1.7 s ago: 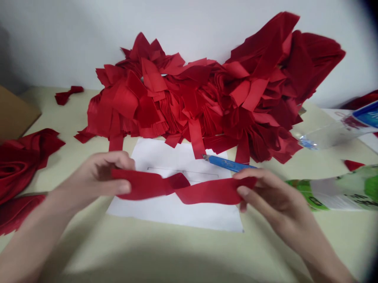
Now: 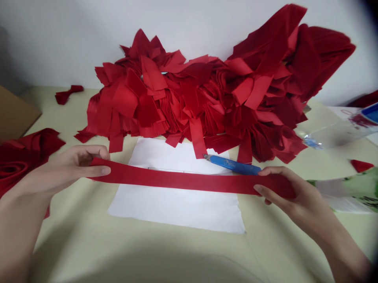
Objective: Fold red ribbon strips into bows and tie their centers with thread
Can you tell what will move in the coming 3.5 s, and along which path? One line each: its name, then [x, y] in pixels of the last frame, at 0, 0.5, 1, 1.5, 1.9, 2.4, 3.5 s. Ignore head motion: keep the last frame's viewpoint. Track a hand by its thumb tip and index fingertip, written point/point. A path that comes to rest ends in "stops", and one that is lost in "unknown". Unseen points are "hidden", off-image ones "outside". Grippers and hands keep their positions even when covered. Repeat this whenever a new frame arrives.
red ribbon strip: [188, 182] [200, 183] stops
right hand: [255, 185]/[260, 175] [246, 187]/[250, 175] [246, 186]/[248, 175] stops

